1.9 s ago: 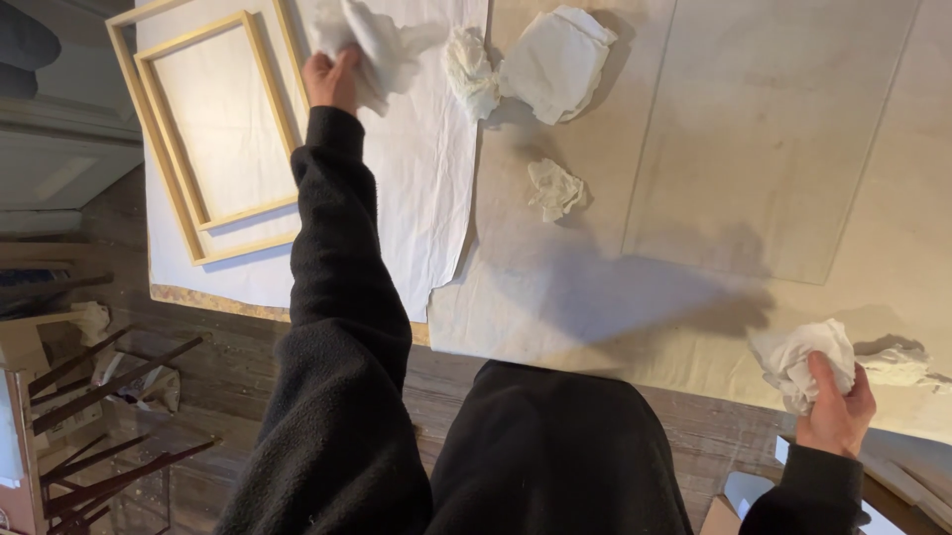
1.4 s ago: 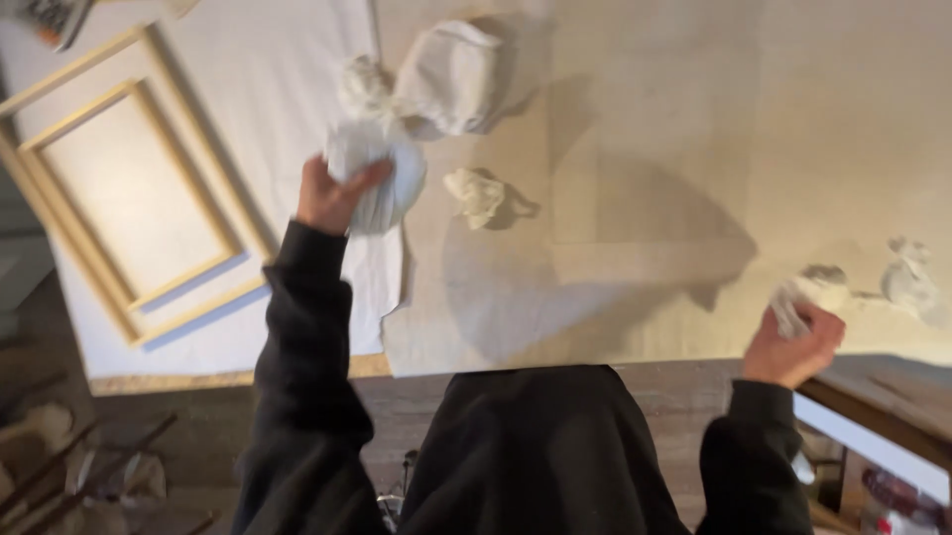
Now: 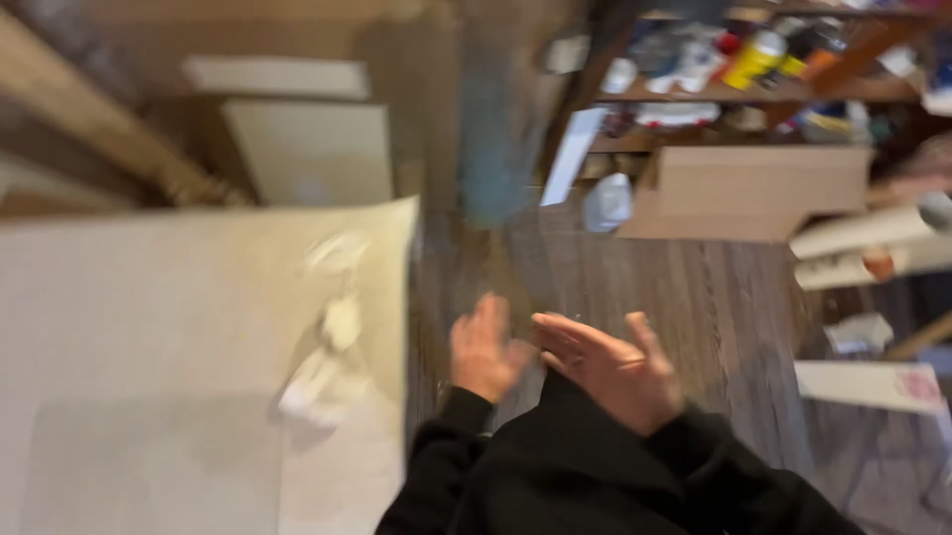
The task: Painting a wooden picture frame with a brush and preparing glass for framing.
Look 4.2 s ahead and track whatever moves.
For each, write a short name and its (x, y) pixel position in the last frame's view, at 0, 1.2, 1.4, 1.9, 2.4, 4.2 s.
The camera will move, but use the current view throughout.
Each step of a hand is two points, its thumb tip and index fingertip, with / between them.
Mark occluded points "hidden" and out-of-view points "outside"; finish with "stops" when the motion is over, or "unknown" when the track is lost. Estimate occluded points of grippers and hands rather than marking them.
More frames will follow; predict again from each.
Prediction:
blue glass cleaner spray bottle: hidden hidden (696, 130) (518, 308) (256, 280) hidden
clear spray bottle: hidden hidden (655, 154) (508, 453) (357, 470) (356, 460)
left hand: (541, 364)/(514, 320) (697, 64)/(672, 69) (685, 143)/(669, 147) (563, 492)/(543, 488) (374, 534)/(354, 525) outside
right hand: (624, 325)/(547, 322) (719, 58)/(727, 49) (717, 122)/(722, 111) (538, 264)/(512, 253) (215, 243)/(240, 237) (200, 446)/(181, 449)

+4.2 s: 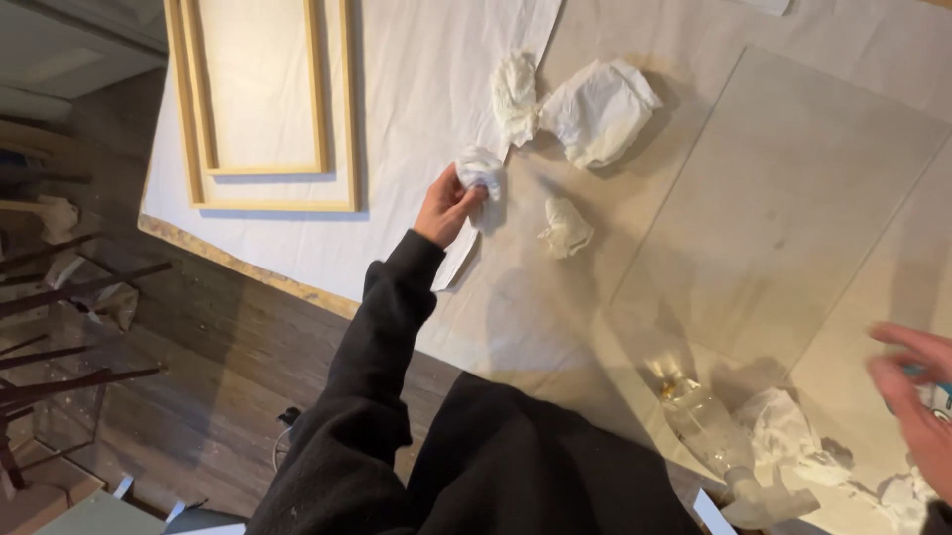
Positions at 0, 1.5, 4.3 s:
crumpled white rag: (479, 177) (626, 288) hidden
clear glass pane: (781, 215) (753, 215) (249, 508)
left hand: (484, 195)/(485, 172) (607, 303)/(597, 304) outside
right hand: (882, 370)/(882, 331) (784, 339)/(812, 348) (96, 222)/(112, 230)

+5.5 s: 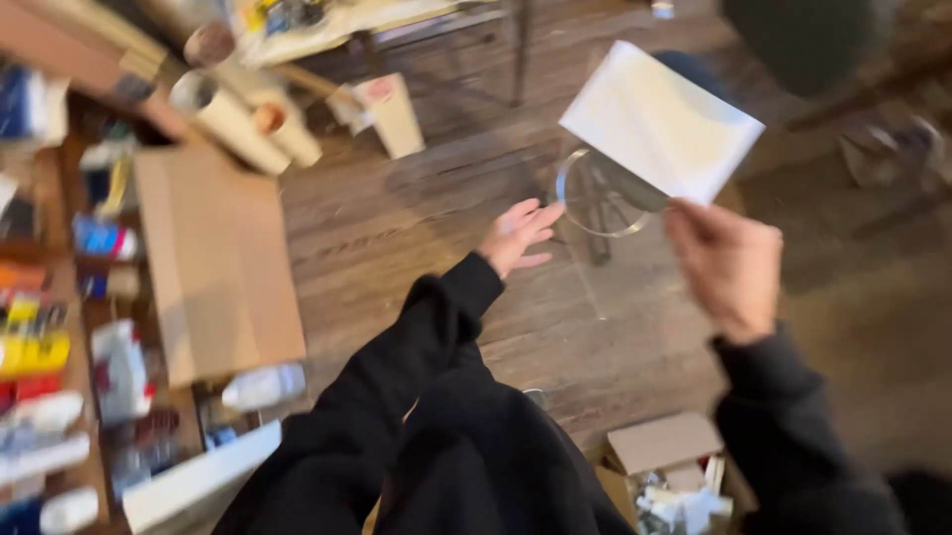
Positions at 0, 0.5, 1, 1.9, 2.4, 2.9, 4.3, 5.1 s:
clear glass pane: (610, 223) (356, 162) (223, 52) outside (357, 43) (659, 273) (751, 281) (714, 267)
flat wooden brush with yellow bristles: hidden hidden hidden outside (402, 139) hidden hidden hidden
left hand: (551, 210)/(530, 204) (359, 180)/(354, 192) (202, 88)/(200, 85) outside (311, 4)/(340, 1) (603, 217)/(627, 218) (719, 163)/(751, 181) (688, 125)/(729, 145)
right hand: (671, 224)/(670, 203) (354, 182)/(345, 171) outside outside (395, 138)/(396, 122) (853, 233)/(833, 262) (920, 417)/(926, 404) (755, 488)/(740, 464)

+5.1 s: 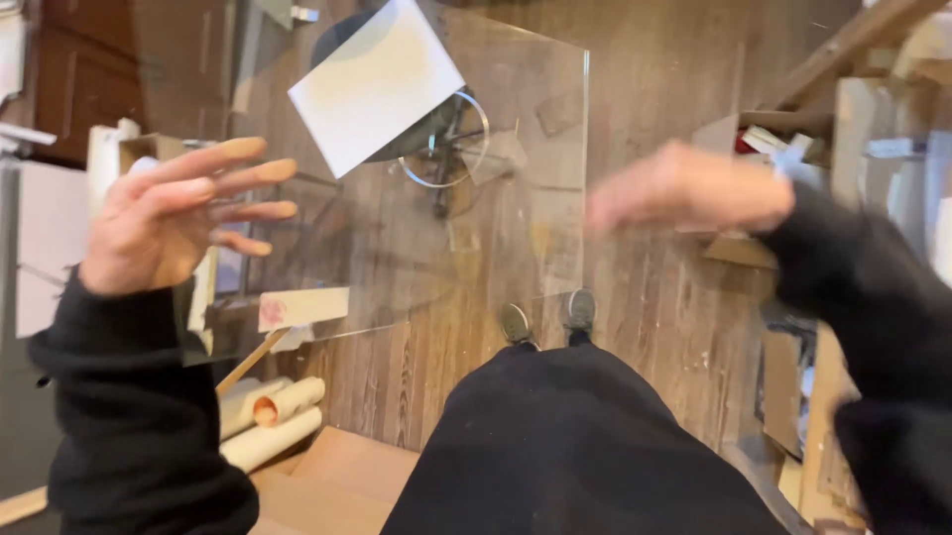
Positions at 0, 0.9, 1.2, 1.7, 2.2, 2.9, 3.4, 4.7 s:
clear glass pane: (387, 178) (402, 175) (443, 161) (450, 200) (511, 175) (530, 158) (542, 161) (484, 174)
flat wooden brush with yellow bristles: hidden outside outside (583, 116) (566, 220) (577, 252) outside (562, 161)
left hand: (202, 191)/(252, 144) (240, 179)/(290, 136) (349, 180)/(391, 156) (341, 201)/(380, 171) (455, 167)/(458, 165) (460, 176)/(488, 129) (465, 216)/(501, 164) (356, 215)/(411, 145)
right hand: (633, 212)/(605, 216) (657, 54)/(640, 77) (564, 43)/outside (517, 167)/(514, 156) (507, 217)/(491, 213) (595, 251)/(563, 240) outside (582, 181)/(549, 188)

